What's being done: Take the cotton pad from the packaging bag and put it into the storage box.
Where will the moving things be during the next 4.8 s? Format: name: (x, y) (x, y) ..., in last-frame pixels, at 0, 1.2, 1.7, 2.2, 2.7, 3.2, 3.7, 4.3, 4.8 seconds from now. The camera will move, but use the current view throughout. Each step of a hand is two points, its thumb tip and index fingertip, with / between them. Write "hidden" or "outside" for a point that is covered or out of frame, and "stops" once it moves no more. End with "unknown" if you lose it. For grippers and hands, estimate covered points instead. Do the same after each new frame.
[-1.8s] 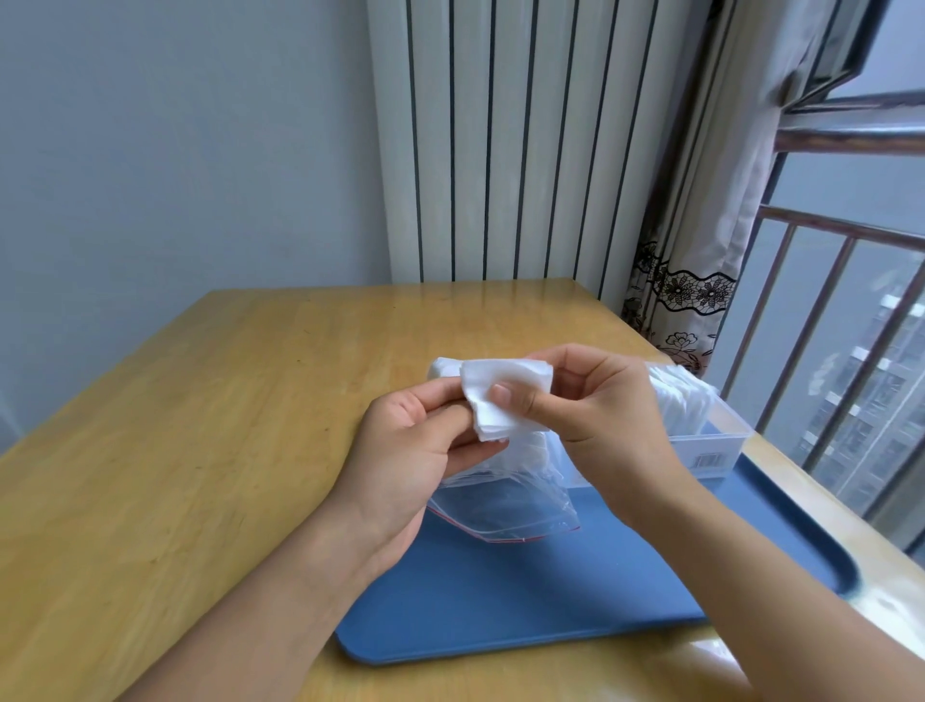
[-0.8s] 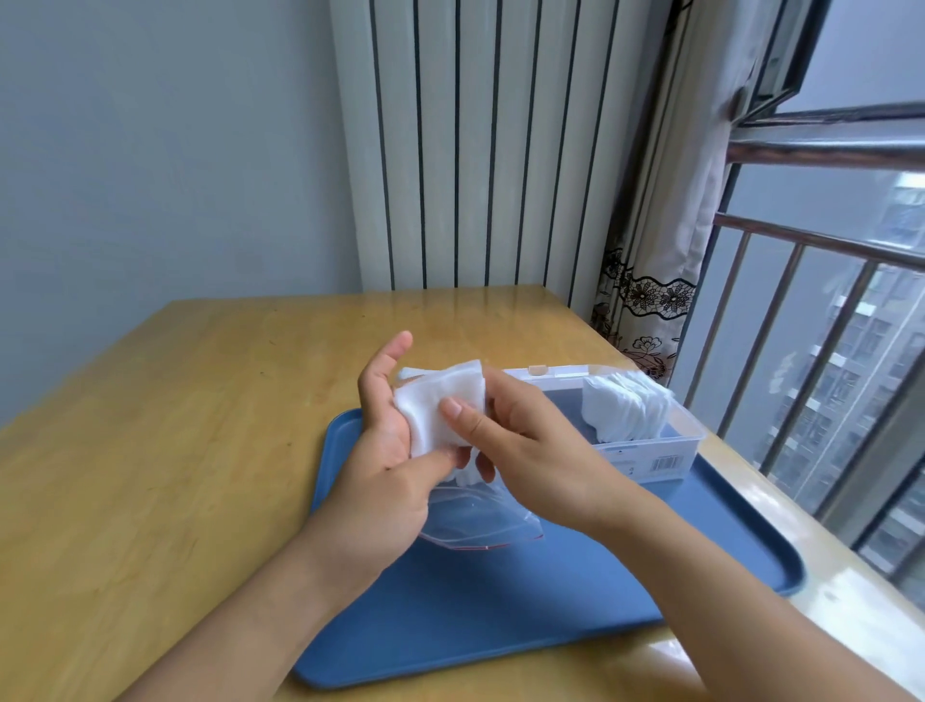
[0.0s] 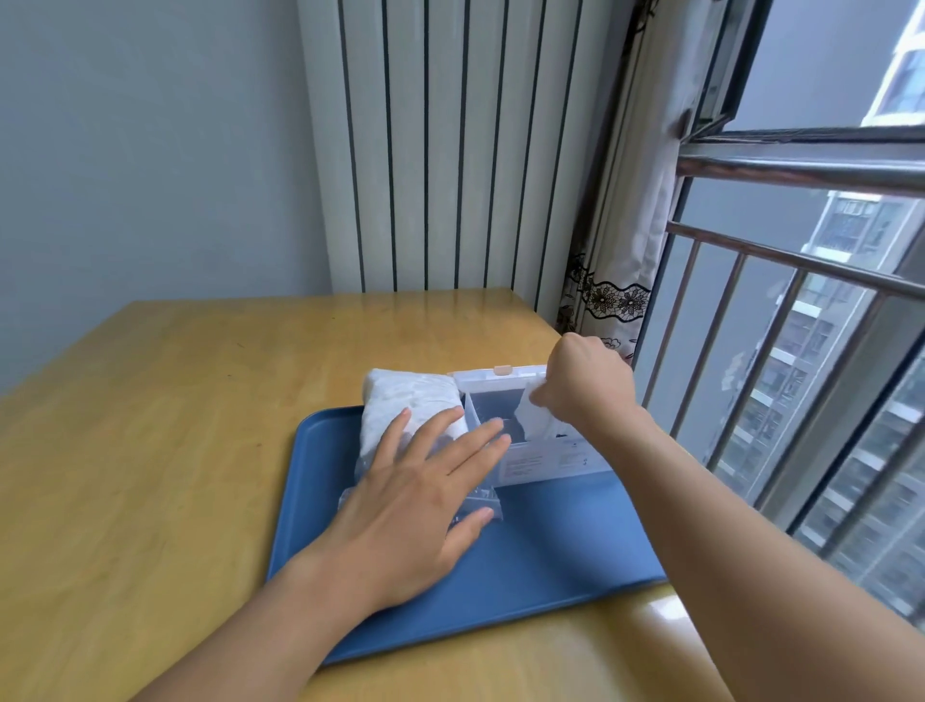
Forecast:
clear zip bag of cotton pads: (409, 414) (408, 438) (406, 427) (411, 426) (398, 424) (408, 431) (393, 409) stops
stack of white cotton pads: hidden hidden hidden (428, 448) (419, 442) (465, 392) (428, 399) (427, 419) (417, 430)
left hand: (489, 509)/(498, 438) (398, 432)/(382, 423) (378, 446)/(386, 396) (403, 448)/(394, 410) (378, 449)/(381, 417) (403, 463)/(401, 389) (453, 418)/(435, 387) (404, 392)/(465, 395) (430, 394)/(466, 398)
right hand: (549, 389)/(564, 383) (433, 471)/(440, 480) (475, 477)/(450, 439) (468, 478)/(450, 450) (436, 457)/(444, 421) (470, 401)/(464, 352) (445, 421)/(464, 354) (407, 474)/(418, 373) (408, 498)/(415, 367)

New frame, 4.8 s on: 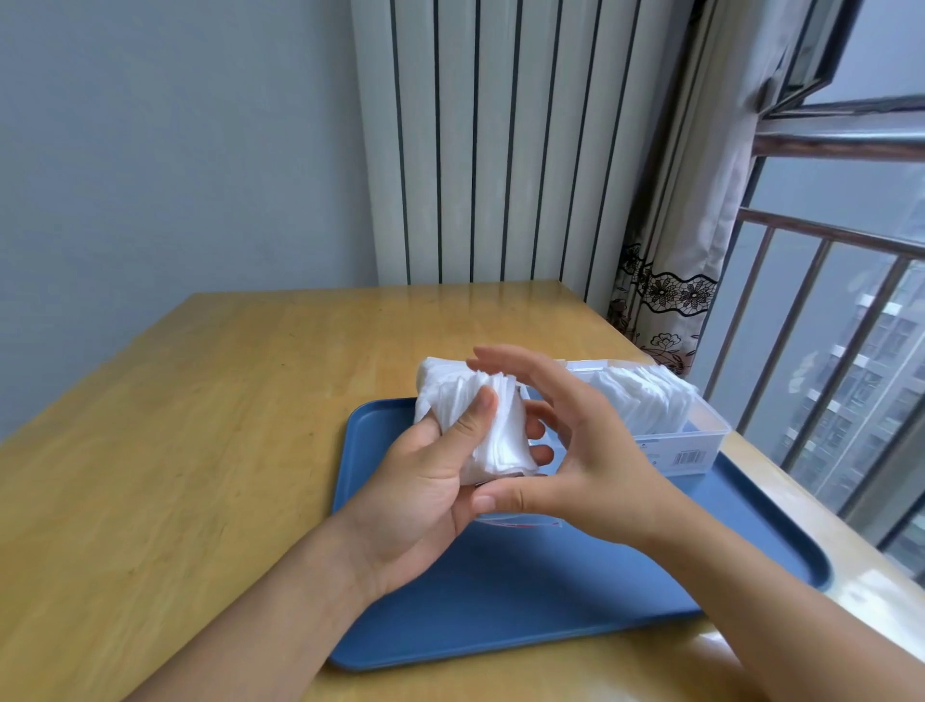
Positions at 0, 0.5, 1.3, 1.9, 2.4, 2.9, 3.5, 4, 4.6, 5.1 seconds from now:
clear zip bag of cotton pads: (437, 388) (437, 388) (437, 388) (437, 388) (437, 388) (437, 388) (437, 388) (437, 388) (460, 419) (449, 415)
stack of white cotton pads: (488, 426) (490, 427) (503, 405) (504, 412) (619, 359) (583, 417) (587, 413) hidden hidden hidden
left hand: (493, 387)/(529, 392) (515, 401)/(534, 395) (477, 398)/(493, 406) (499, 415)/(498, 397) (566, 497)/(568, 426) (558, 504)/(563, 439) (559, 507)/(569, 432) (565, 475)/(574, 397) (442, 437)/(441, 391) (424, 403)/(406, 416)
right hand: (470, 498)/(477, 358) (472, 482)/(472, 349) (489, 421)/(491, 341) (507, 385)/(485, 364) (596, 337)/(624, 371) (563, 390)/(592, 390) (544, 359)/(601, 346) (555, 397)/(576, 423) (497, 453)/(518, 454) (456, 437)/(466, 403)

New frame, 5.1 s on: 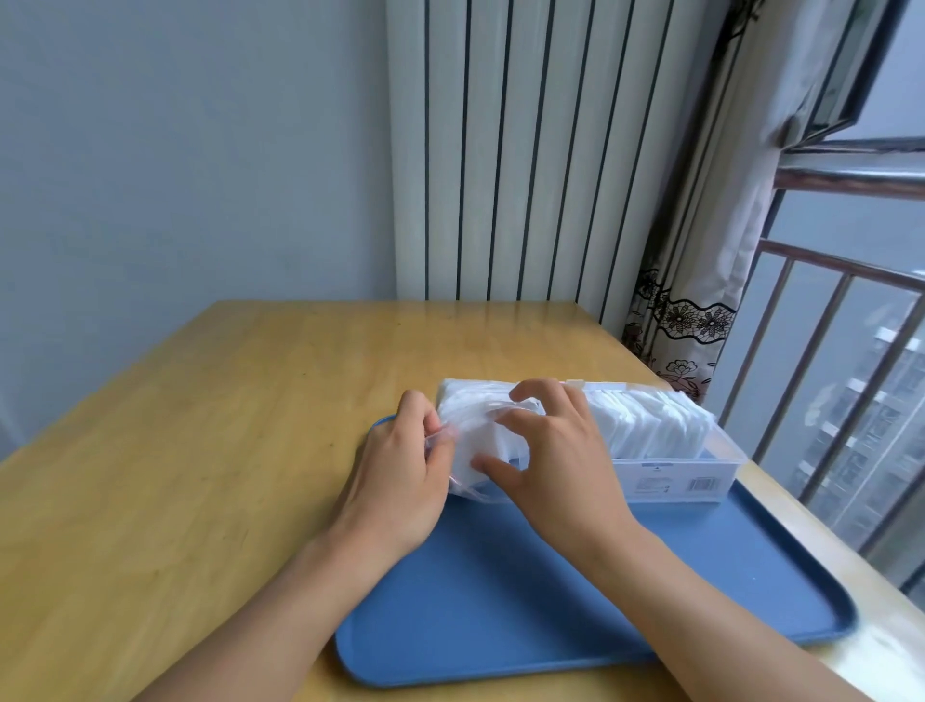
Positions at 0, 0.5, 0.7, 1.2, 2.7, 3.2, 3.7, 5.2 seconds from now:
clear zip bag of cotton pads: (474, 434) (477, 430) (474, 429) (495, 443) (531, 496) stops
stack of white cotton pads: hidden hidden (497, 454) (561, 370) (519, 399) (513, 435) (513, 432) (582, 425)
left hand: (448, 421)/(431, 434) (443, 418)/(427, 445) (442, 423)/(426, 448) (466, 443)/(449, 401) (461, 395)/(501, 408) (480, 410)/(522, 419) (518, 455)/(529, 419) (583, 535)/(572, 486)
right hand: (477, 456)/(487, 423) (473, 457)/(491, 427) (463, 473)/(480, 444) (554, 388)/(552, 341) (545, 391)/(532, 369) (523, 432)/(521, 392) (512, 430)/(504, 354) (585, 430)/(612, 426)

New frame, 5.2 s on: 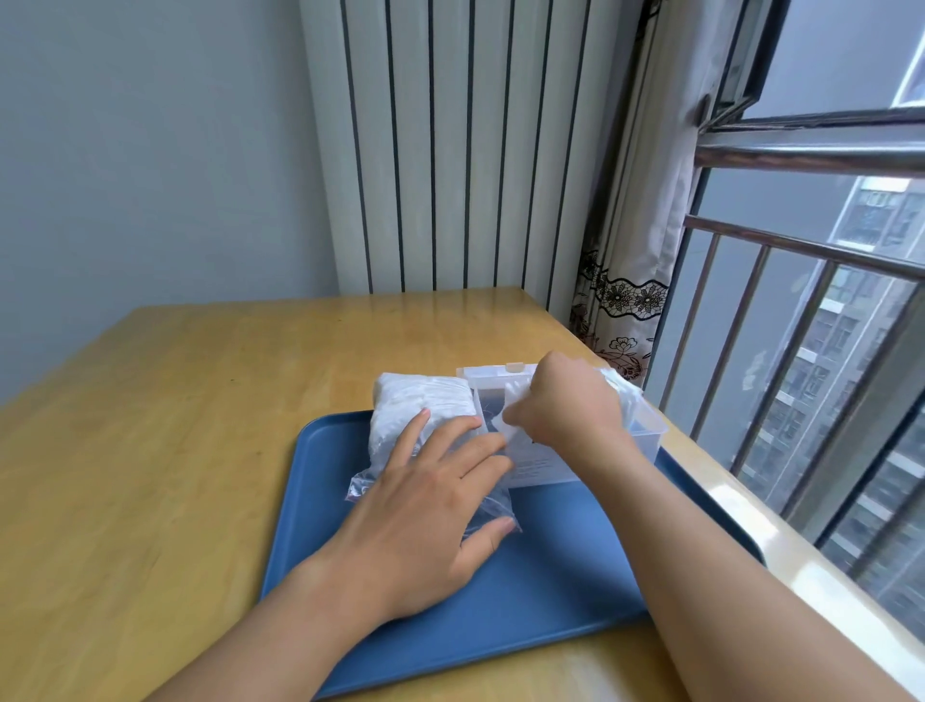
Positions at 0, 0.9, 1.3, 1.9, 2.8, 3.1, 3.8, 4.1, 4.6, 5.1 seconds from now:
clear zip bag of cotton pads: (416, 414) (416, 414) (416, 414) (400, 422) (392, 442) (400, 452) (412, 503) stops
stack of white cotton pads: (515, 410) (527, 386) hidden hidden hidden hidden hidden hidden hidden hidden
stack of white cotton pads: hidden hidden hidden hidden (431, 469) (510, 363) (430, 393) (429, 396) (428, 416) (440, 407)
left hand: (511, 519)/(503, 471) (516, 522)/(524, 460) (388, 523)/(363, 447) (408, 434)/(386, 460) (383, 438)/(365, 382) (368, 413)/(356, 371) (413, 405)/(432, 381) (413, 416)/(422, 389) (392, 380)/(444, 393) (399, 400)/(438, 396)
right hand: (519, 414)/(543, 408) (498, 417)/(523, 445) (440, 440)/(453, 458) (417, 463)/(431, 446) (418, 493)/(434, 471) (503, 388)/(513, 340) (450, 375)/(447, 340) (442, 389)/(460, 358) (434, 429)/(438, 403) (435, 407)/(457, 386)

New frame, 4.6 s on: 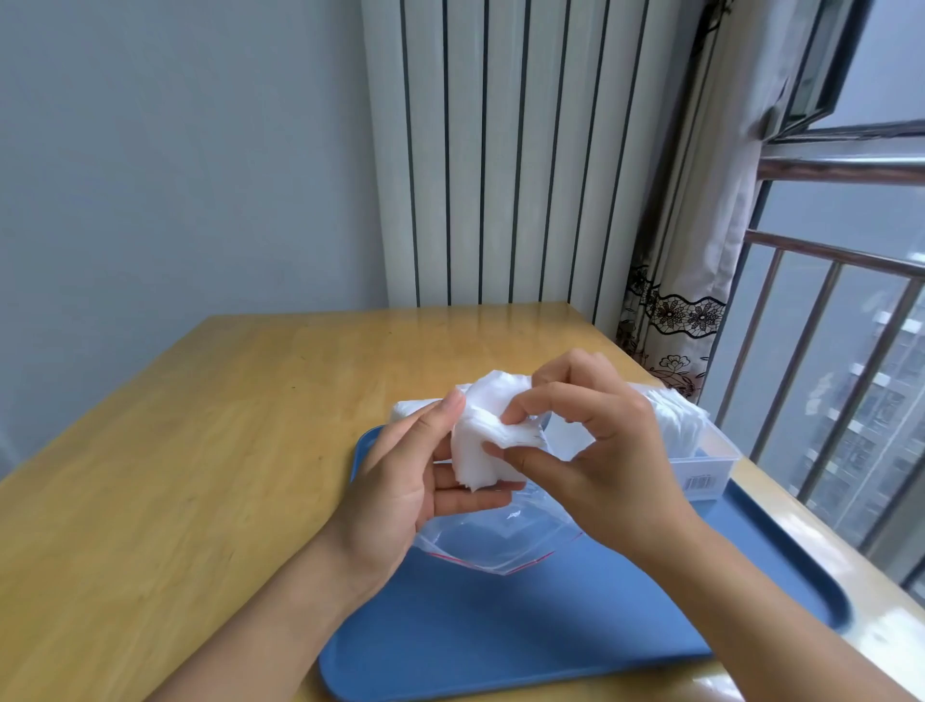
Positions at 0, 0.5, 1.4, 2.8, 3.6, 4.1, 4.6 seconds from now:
stack of white cotton pads: (493, 431) (504, 423) (503, 429) (492, 442) (593, 372) (567, 425) (564, 427)
left hand: (462, 395)/(507, 409) (462, 414)/(501, 411) (459, 413)/(501, 420) (504, 472)/(523, 442) (593, 552)/(577, 471) (591, 542)/(592, 478) (595, 525)/(589, 451)
right hand: (497, 444)/(503, 420) (502, 423)/(522, 403) (506, 429)/(510, 401) (484, 418)/(486, 346) (596, 355)/(585, 380) (566, 427)/(596, 430) (570, 403)/(579, 408)

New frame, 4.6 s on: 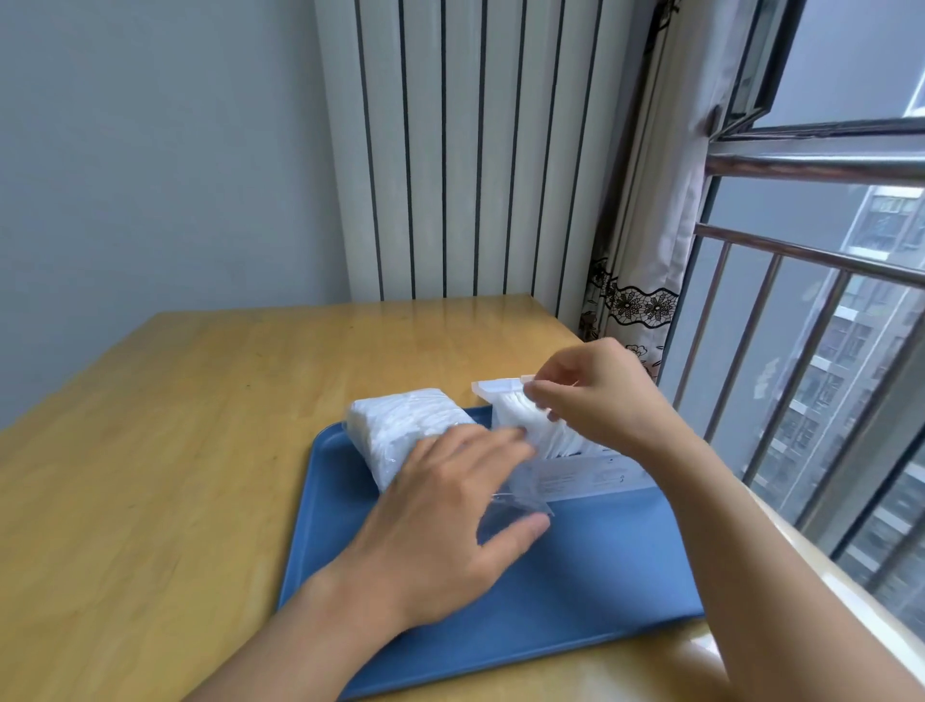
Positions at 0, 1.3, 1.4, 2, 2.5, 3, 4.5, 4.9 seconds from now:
clear zip bag of cotton pads: (408, 431) (413, 458) (414, 465) (411, 461) (407, 460) (393, 436) (361, 421) (361, 421)
stack of white cotton pads: hidden hidden hidden hidden (442, 468) (490, 427) (469, 408) (470, 415)
left hand: (546, 512)/(541, 440) (397, 460)/(394, 424) (402, 470)/(397, 425) (395, 457)/(388, 418) (394, 459)/(389, 428) (382, 445)/(360, 392) (452, 433)/(491, 387) (450, 416)/(481, 391)
right hand: (525, 393)/(534, 399) (454, 467)/(448, 430) (457, 473)/(450, 448) (450, 474)/(447, 465) (451, 491)/(440, 467) (477, 446)/(491, 414) (487, 376)/(487, 373) (492, 379)/(485, 378)

